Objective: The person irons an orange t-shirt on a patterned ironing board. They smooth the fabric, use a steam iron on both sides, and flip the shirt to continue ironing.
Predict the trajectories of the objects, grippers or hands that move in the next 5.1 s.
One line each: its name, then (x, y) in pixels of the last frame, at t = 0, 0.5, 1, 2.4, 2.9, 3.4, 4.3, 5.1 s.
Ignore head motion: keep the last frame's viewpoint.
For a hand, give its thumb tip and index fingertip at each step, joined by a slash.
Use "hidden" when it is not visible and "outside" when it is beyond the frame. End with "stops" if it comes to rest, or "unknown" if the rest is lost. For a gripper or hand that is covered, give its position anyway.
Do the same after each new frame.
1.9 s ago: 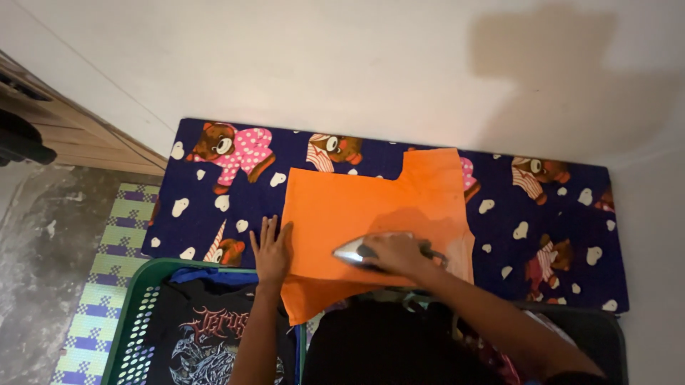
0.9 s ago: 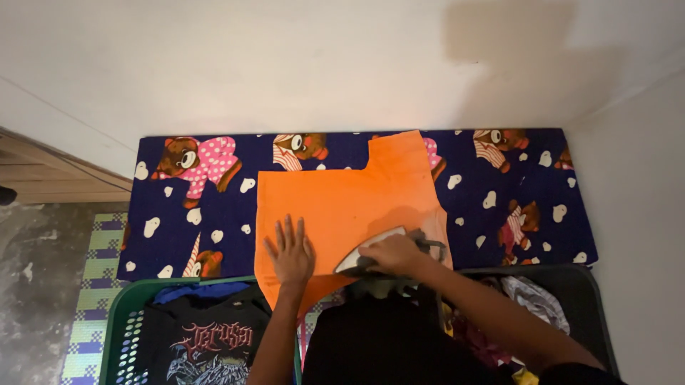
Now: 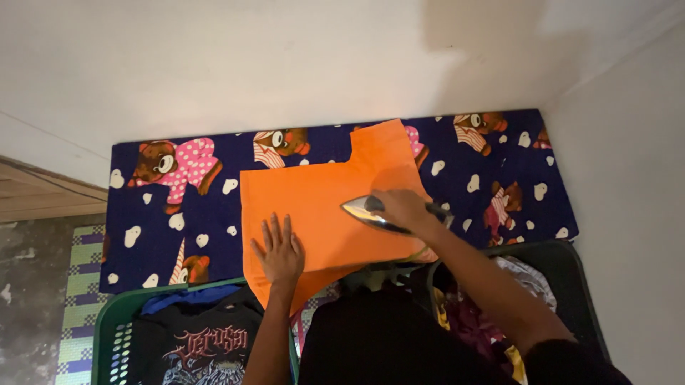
silver clothes iron: (390, 213) (390, 221) (383, 195) (359, 194) (381, 189) (390, 184) (395, 156) (403, 151)
left hand: (294, 235)/(285, 216) (292, 236)/(285, 216) (294, 238)/(284, 218) (295, 210)/(288, 190) (294, 212)/(286, 191) (296, 211)/(286, 192) (338, 198)/(337, 175) (345, 153)/(344, 154)
right hand: (372, 214)/(372, 195) (373, 219)/(377, 205) (366, 190)/(369, 177) (341, 201)/(341, 185) (364, 192)/(366, 176) (375, 183)/(375, 167) (380, 160)/(377, 142) (390, 152)/(391, 139)

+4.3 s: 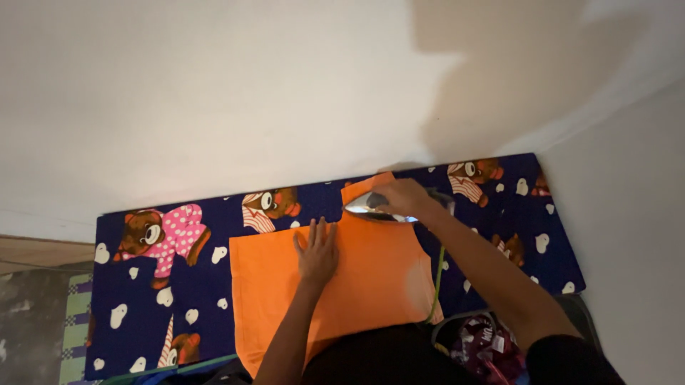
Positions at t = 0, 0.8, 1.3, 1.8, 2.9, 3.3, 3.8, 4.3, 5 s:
left hand: (334, 247)/(332, 223) (341, 197)/(340, 198) (341, 194)/(339, 194) (340, 193)/(338, 193) (343, 195)/(340, 192) (340, 190)/(338, 189) (337, 189)/(336, 188) (329, 207)/(326, 196) (345, 249)/(343, 228)
right hand: (376, 210)/(372, 191) (386, 200)/(387, 186) (386, 206)/(383, 192) (378, 208)/(374, 192) (373, 207)/(371, 192) (375, 199)/(376, 186) (377, 198)/(377, 184) (373, 207)/(370, 192) (384, 207)/(382, 190)

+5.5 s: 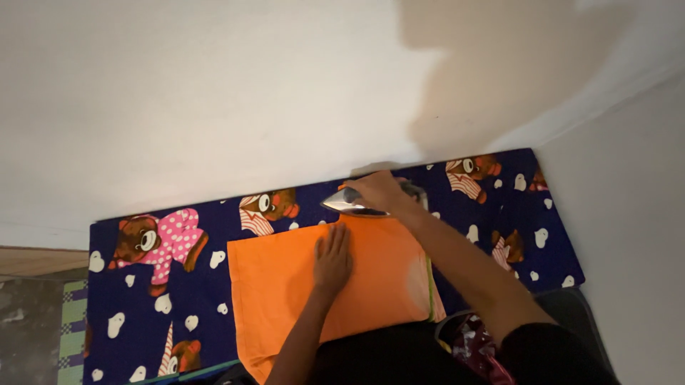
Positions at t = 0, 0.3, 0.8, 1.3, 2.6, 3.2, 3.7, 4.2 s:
silver clothes iron: (369, 200) (362, 202) (362, 201) (353, 198) (365, 195) (350, 198) (369, 195) (367, 198)
right hand: (355, 204)/(344, 187) (348, 207)/(341, 188) (350, 206)/(346, 188) (338, 204)/(337, 187) (350, 200)/(349, 182) (335, 204)/(334, 186) (353, 200)/(352, 183) (353, 204)/(346, 185)

